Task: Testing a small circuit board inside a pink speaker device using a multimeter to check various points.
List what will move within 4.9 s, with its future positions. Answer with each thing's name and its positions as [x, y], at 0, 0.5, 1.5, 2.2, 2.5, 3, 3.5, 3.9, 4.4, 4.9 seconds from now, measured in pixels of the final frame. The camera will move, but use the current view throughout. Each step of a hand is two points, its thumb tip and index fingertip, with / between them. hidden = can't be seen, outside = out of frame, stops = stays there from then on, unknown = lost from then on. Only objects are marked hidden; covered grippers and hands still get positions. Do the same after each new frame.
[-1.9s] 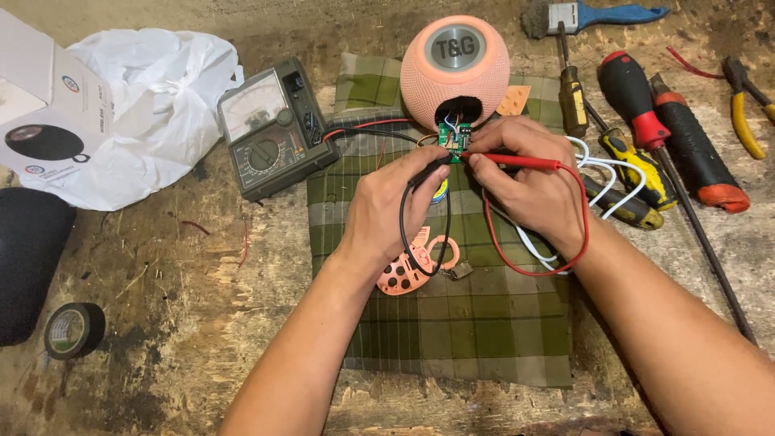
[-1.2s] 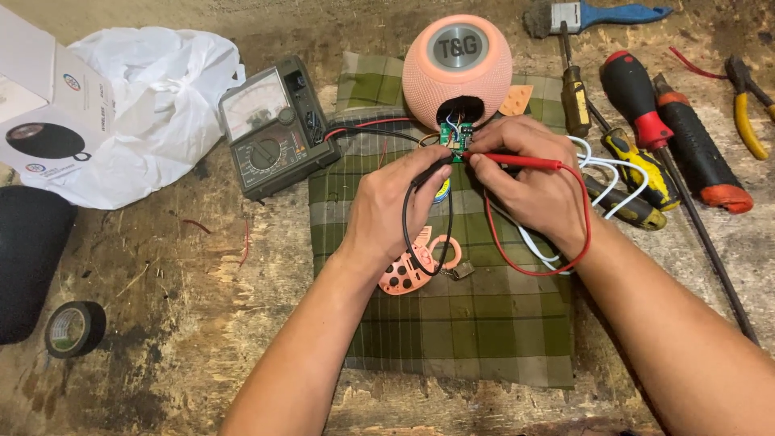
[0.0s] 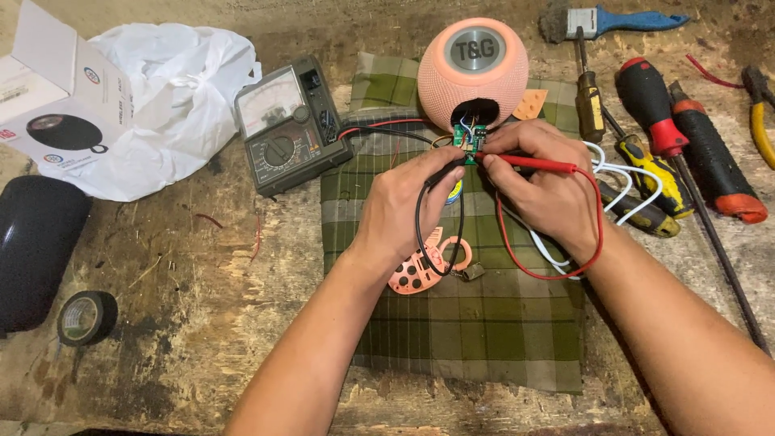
black multimeter probe: [441, 173] [440, 174] [449, 180] [457, 199] [461, 213] hidden hidden hidden hidden hidden
left hand: [459, 172]/[465, 156] [458, 172]/[465, 156] [466, 178]/[470, 160] [455, 178]/[473, 162] [458, 186]/[475, 165] [460, 204]/[474, 170] stops

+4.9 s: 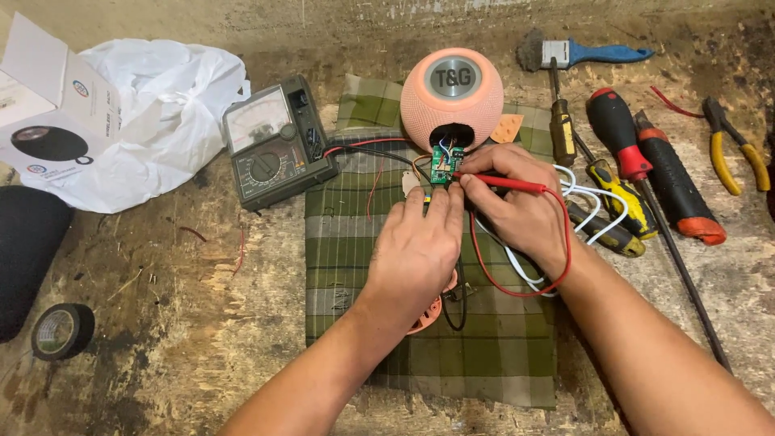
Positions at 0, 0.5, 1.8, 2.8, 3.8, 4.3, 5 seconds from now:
left hand: [442, 224]/[455, 192] [442, 224]/[455, 191] [442, 223]/[454, 192] [441, 223]/[453, 190] [437, 224]/[451, 189] [436, 223]/[452, 187] [434, 197]/[441, 177]

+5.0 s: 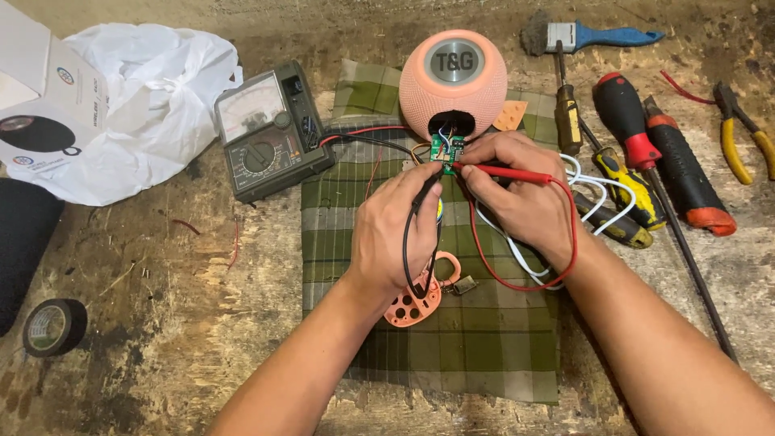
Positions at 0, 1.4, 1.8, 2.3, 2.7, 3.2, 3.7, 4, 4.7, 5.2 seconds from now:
right hand: [463, 168]/[461, 160] [477, 159]/[473, 155] [478, 159]/[472, 152] [478, 159]/[474, 153] [478, 158]/[474, 153] [464, 167]/[462, 164] stops

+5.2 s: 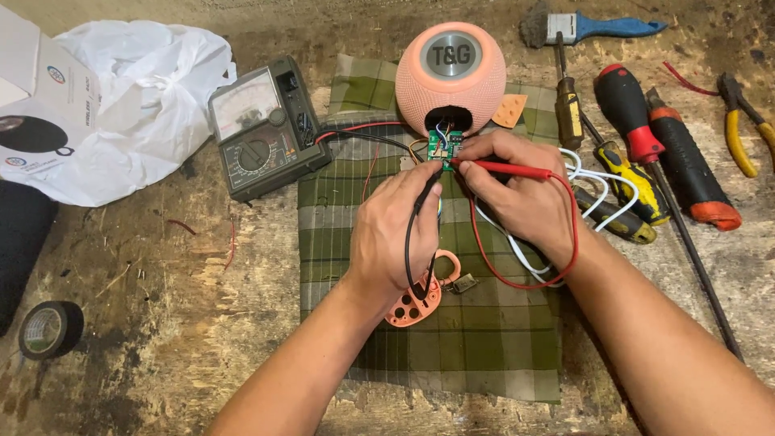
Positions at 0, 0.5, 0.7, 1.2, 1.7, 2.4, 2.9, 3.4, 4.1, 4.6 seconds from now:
red multimeter probe: [506, 168] [506, 169] [506, 169] [506, 169] [511, 170] [510, 178] [505, 177] [500, 180] [504, 180] [491, 180]
black multimeter probe: [426, 190] [433, 198] [433, 198] [433, 202] [397, 175] [393, 161] stops
left hand: [435, 186]/[442, 165] [443, 192]/[450, 169] [442, 191]/[449, 168] [444, 191]/[451, 168] [412, 167]/[418, 145] [423, 163]/[424, 145] [412, 163]/[418, 142] stops
right hand: [463, 164]/[459, 156] [463, 163]/[459, 157] [463, 164]/[459, 156] [462, 164]/[458, 157] [465, 164]/[460, 157] [459, 171]/[455, 167] [457, 163]/[456, 159] [454, 166]/[452, 162] [455, 169]/[458, 162] [447, 171]/[445, 160]

